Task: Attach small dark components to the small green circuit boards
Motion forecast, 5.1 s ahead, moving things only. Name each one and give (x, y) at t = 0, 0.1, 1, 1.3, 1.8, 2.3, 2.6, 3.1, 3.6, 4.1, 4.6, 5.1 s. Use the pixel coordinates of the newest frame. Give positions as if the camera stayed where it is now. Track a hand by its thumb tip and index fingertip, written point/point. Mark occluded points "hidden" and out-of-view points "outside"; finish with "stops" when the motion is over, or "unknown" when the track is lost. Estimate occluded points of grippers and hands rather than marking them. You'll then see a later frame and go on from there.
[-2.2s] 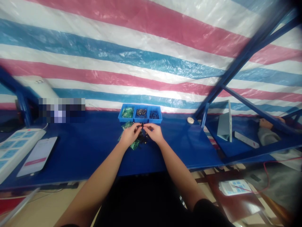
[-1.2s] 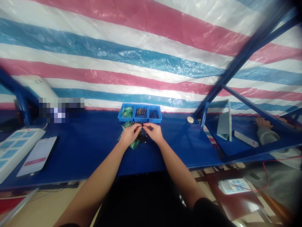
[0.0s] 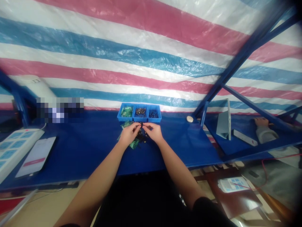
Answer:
right hand: (144, 127)/(143, 125) (144, 127)/(143, 125) (144, 127)/(143, 125) (144, 127)/(143, 124) (144, 127)/(143, 124) (145, 127)/(143, 124) (145, 127)/(143, 124) (147, 125)/(147, 123) (149, 125)/(148, 124) (148, 132)/(147, 131) (147, 126)/(146, 123) (144, 128)/(144, 125)

